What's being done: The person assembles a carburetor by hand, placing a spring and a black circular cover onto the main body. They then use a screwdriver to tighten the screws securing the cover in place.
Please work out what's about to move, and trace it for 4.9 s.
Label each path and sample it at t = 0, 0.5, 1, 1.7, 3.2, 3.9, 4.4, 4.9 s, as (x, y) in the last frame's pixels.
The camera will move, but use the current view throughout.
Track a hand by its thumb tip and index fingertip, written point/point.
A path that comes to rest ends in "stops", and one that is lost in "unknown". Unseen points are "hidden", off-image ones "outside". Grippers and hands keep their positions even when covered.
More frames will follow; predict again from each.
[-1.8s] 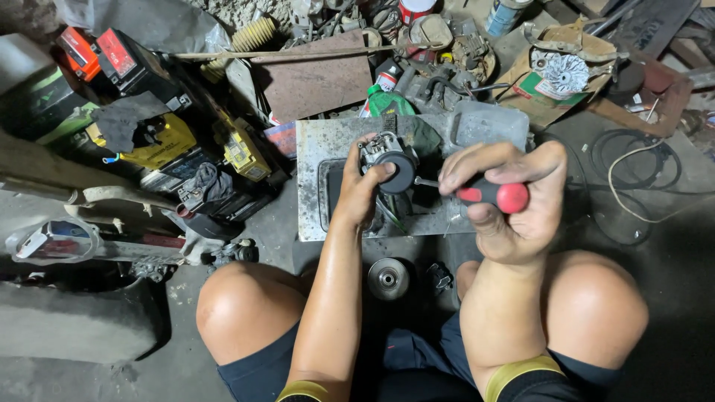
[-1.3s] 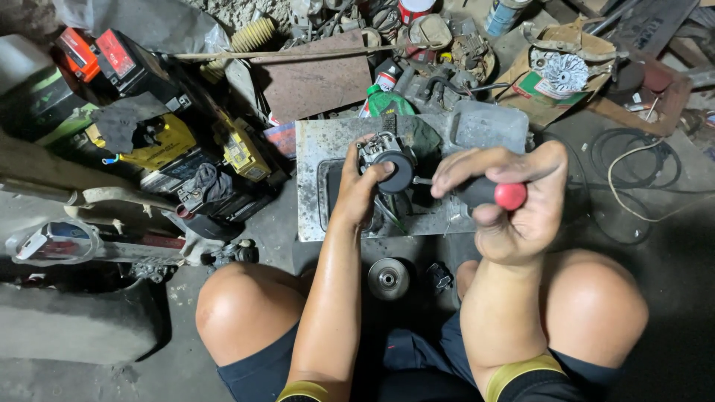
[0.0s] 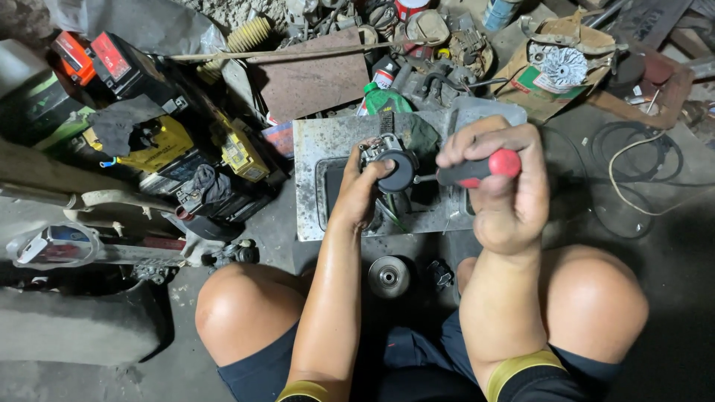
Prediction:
carburetor with black round cover: (389, 163) (390, 165) (388, 162) (392, 152) (375, 151) (374, 152) stops
red and black screwdriver: (471, 172) (465, 176) (470, 175) (473, 156) (443, 157) (446, 154) (450, 162) (457, 162)
left hand: (388, 165)/(380, 141) (390, 166)/(381, 141) (388, 163)/(379, 140) (392, 153)/(384, 127) (363, 154)/(351, 138) (362, 155)/(350, 141) (379, 152)/(361, 132) (383, 155)/(364, 134)
right hand: (499, 175)/(477, 156) (480, 187)/(473, 160) (484, 191)/(482, 164) (479, 171)/(489, 136) (475, 174)/(449, 136) (491, 167)/(453, 128) (488, 191)/(469, 130) (494, 189)/(475, 134)

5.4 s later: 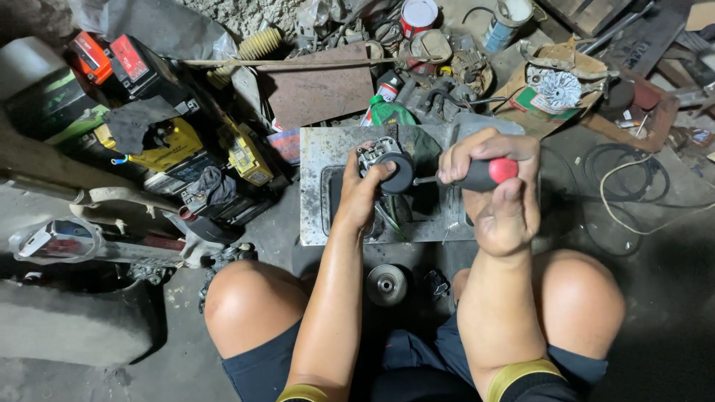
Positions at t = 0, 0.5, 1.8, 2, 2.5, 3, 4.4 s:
red and black screwdriver: (474, 175) (477, 181) (476, 183) (481, 177) (476, 173) (469, 165) (449, 127)
left hand: (392, 165)/(373, 144) (388, 164)/(370, 145) (398, 168)/(377, 145) (393, 164)/(372, 146) (393, 162)/(372, 145) (390, 163)/(372, 144) (370, 154)/(357, 147)
right hand: (519, 184)/(484, 158) (497, 223)/(494, 167) (479, 198)/(468, 175) (485, 188)/(478, 173) (477, 181)/(475, 166) (435, 177)/(420, 168) (436, 146)/(444, 150)

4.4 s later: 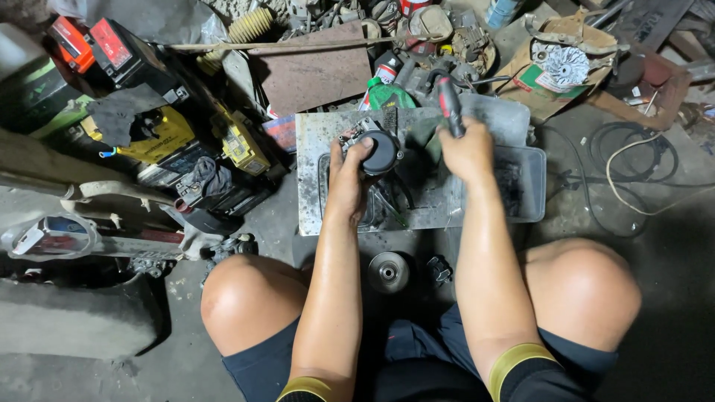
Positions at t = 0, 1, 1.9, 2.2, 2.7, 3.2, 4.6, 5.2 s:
carburetor with black round cover: (372, 147) (374, 150) (377, 154) (381, 154) (390, 158) (400, 166) (399, 164) (406, 174)
red and black screwdriver: (450, 112) (444, 118) (421, 161) (420, 160) (447, 114) (430, 140) (427, 146) (446, 133)
left hand: (367, 143)/(354, 134) (369, 145)/(354, 137) (369, 151)/(358, 138) (372, 155)/(364, 139) (393, 156)/(365, 119) (406, 175)/(383, 138) (431, 178)/(390, 139) (417, 181)/(400, 137)
right hand: (436, 132)/(445, 136) (433, 133)/(443, 133) (425, 183)/(431, 172) (419, 177)/(427, 166) (430, 140)/(434, 132) (422, 159)/(418, 147) (427, 166)/(433, 148) (423, 160)/(434, 144)

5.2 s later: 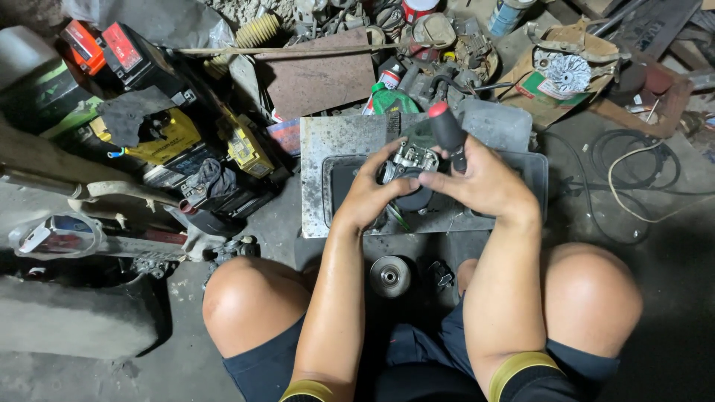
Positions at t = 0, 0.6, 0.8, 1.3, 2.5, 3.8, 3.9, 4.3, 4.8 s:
carburetor with black round cover: (410, 175) (405, 168) (401, 156) (395, 157) (406, 173) stops
red and black screwdriver: (449, 135) (450, 123) (456, 114) (454, 115) (540, 163) (492, 138) (486, 150) (477, 156) (490, 176)
left hand: (421, 182)/(404, 139) (422, 173)/(394, 136) (429, 174)/(395, 121) (406, 159)/(400, 146) (425, 172)/(417, 164) (423, 171)/(414, 163) stops
right hand: (426, 162)/(437, 146) (413, 165)/(435, 147) (406, 150)/(436, 137) (402, 152)/(431, 136) (541, 171)/(511, 152) (465, 150)/(456, 133) (438, 157)/(462, 134) (441, 170)/(519, 137) (489, 195)/(521, 169)

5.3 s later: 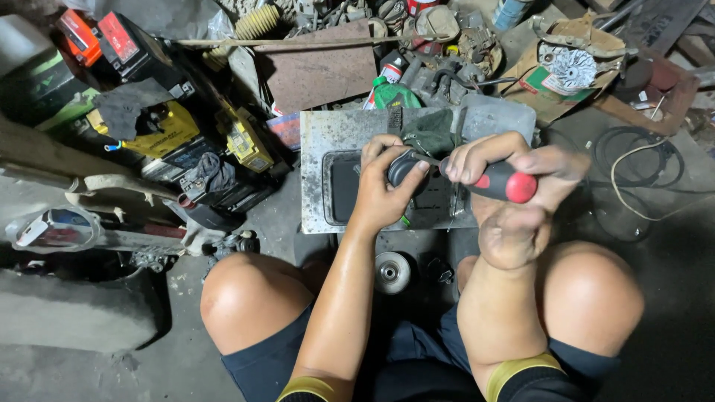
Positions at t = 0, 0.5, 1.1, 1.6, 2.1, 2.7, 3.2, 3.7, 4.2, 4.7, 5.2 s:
red and black screwdriver: (492, 180) (483, 183) (497, 190) (508, 181) (478, 187) (483, 178) (467, 180) (485, 187) (498, 184) (491, 182) (496, 178)
left hand: (424, 165)/(414, 155) (425, 168)/(417, 161) (432, 174)/(425, 165) (432, 174)/(424, 166) (428, 169)/(421, 161) (427, 169)/(419, 162) (421, 168)/(415, 161) (423, 171)/(418, 163) (420, 168)/(413, 160) (431, 174)/(424, 166) (437, 178)/(430, 170)
right hand: (509, 202)/(525, 169) (527, 203)/(487, 169) (522, 218)/(486, 194) (552, 222)/(514, 169) (490, 226)/(483, 190) (483, 195)/(489, 182) (461, 204)/(460, 176) (512, 217)/(471, 193) (487, 215)/(489, 195) (498, 210)/(474, 193) (502, 201)/(482, 177)

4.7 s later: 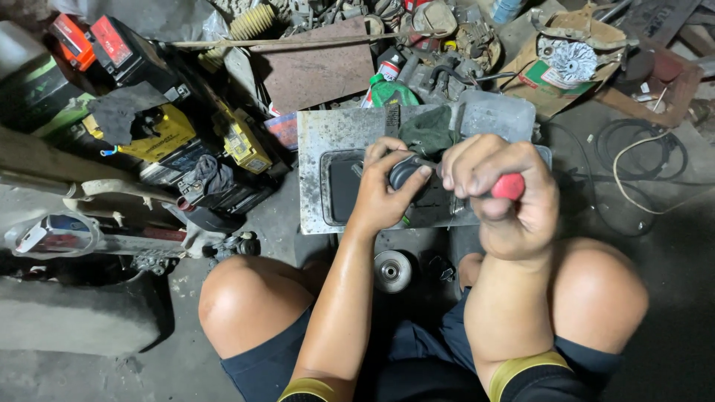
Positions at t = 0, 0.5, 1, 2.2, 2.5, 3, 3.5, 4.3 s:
carburetor with black round cover: (407, 172) (413, 175) (411, 173) (400, 166) (396, 164) (403, 167) (395, 166) (377, 168)
red and black screwdriver: (486, 182) (491, 177) (502, 173) (475, 179) (469, 179) (473, 180) (477, 164) (455, 122)
left hand: (428, 172)/(421, 165) (435, 176)/(427, 168) (433, 174)/(425, 165) (417, 162)/(410, 154) (411, 159)/(404, 151) (419, 163)/(412, 155) (413, 160)/(408, 155) (344, 139)/(371, 140)
right hand: (493, 211)/(470, 193) (496, 201)/(477, 176) (545, 207)/(508, 160) (486, 210)/(469, 180) (480, 205)/(466, 174) (477, 201)/(462, 173) (445, 186)/(432, 153) (425, 131)/(426, 120)

